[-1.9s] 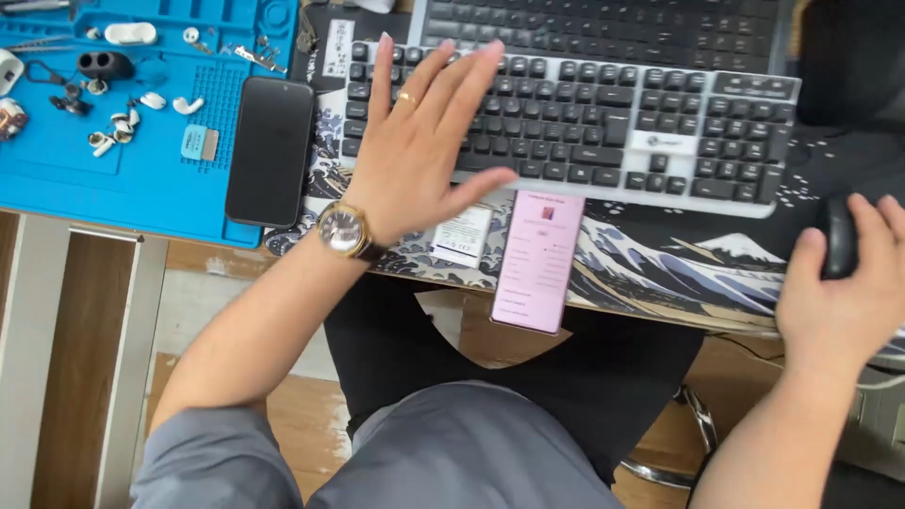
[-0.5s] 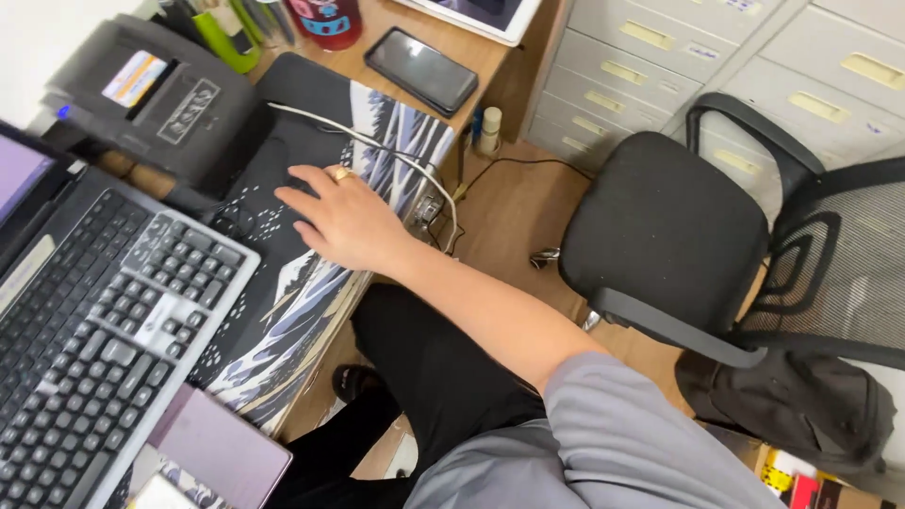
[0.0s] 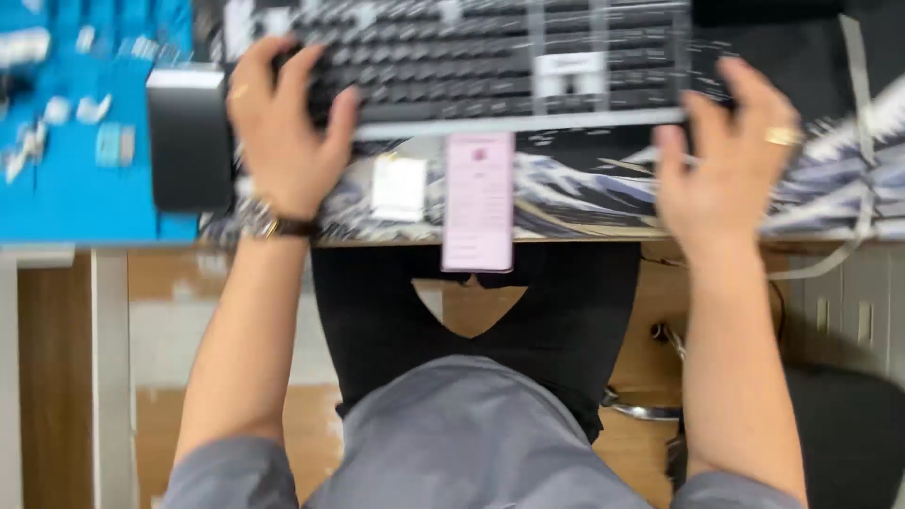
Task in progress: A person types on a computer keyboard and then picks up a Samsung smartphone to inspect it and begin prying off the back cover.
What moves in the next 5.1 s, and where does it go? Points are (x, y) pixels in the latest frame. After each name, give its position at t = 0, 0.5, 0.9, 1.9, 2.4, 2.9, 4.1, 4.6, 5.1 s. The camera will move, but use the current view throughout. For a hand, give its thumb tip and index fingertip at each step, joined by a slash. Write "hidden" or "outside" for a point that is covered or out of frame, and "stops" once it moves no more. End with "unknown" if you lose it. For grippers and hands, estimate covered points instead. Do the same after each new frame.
black computer mouse: hidden (703, 146) (703, 146) (703, 146) (703, 146) (703, 146) (703, 146) (703, 146) (749, 148)
right hand: (671, 124)/(687, 98) (696, 75)/(673, 66) (674, 99)/(656, 58) (653, 115)/(675, 79) (620, 79)/(647, 27) (693, 110)/(696, 92) (680, 94)/(665, 73) (656, 95)/(654, 90) (755, 130)/(775, 157)

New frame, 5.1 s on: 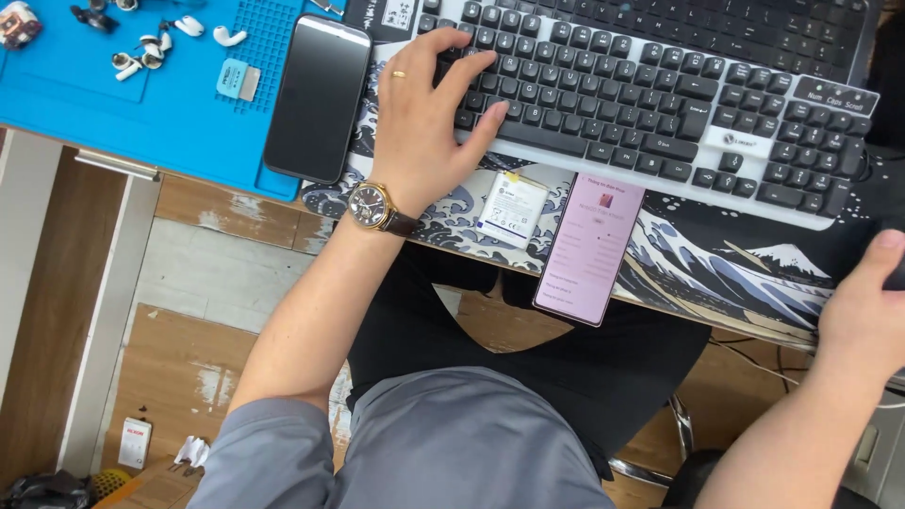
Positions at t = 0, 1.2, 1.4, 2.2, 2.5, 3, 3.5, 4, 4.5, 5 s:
black computer mouse: (892, 257) (887, 256) (888, 256) outside outside (897, 262) stops
right hand: (896, 237)/(904, 267) (869, 248)/(900, 226) (863, 248)/(901, 227) (862, 251)/(902, 225) (862, 252)/(900, 226) (858, 252)/(898, 229) (861, 253)/(902, 229) (859, 253)/(899, 230) (853, 258)/(886, 231) (854, 250)/(892, 225)

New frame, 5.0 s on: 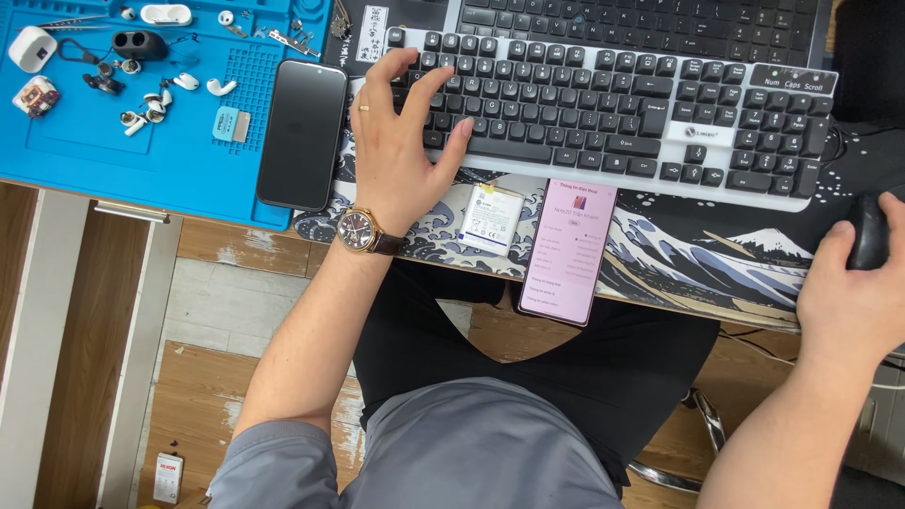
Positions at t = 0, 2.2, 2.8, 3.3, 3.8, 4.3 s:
black computer mouse: (868, 235) hidden (888, 242) stops
right hand: (848, 228)/(883, 199) (528, 150)/(546, 127) (517, 180)/(531, 150) (527, 142)/(559, 103) (487, 126)/(518, 79) (603, 113)/(616, 74)

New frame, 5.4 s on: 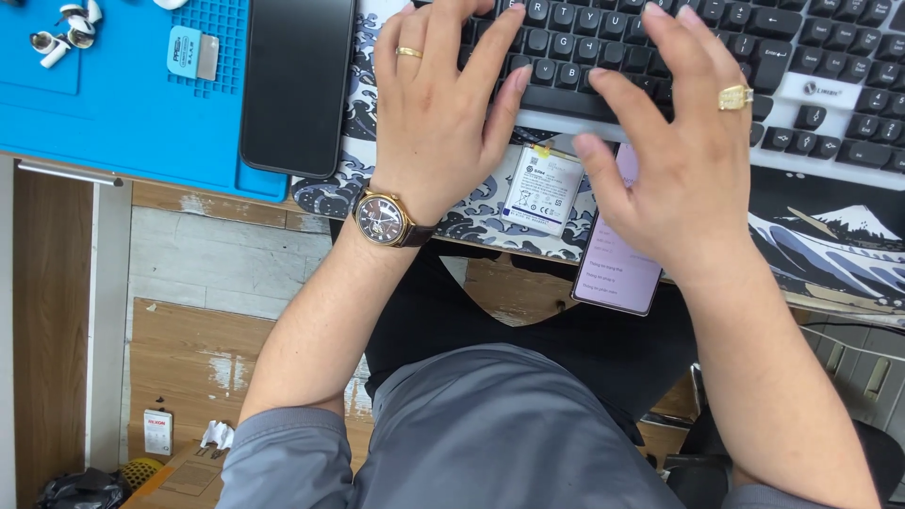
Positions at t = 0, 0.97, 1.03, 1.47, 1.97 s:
left hand: (518, 63)/(514, 7) (539, 67)/outside (534, 67)/outside (549, 75)/outside (563, 132)/(507, 9)
right hand: (591, 120)/(605, 72) (631, 80)/(665, 28) (587, 143)/(615, 83) outside outside

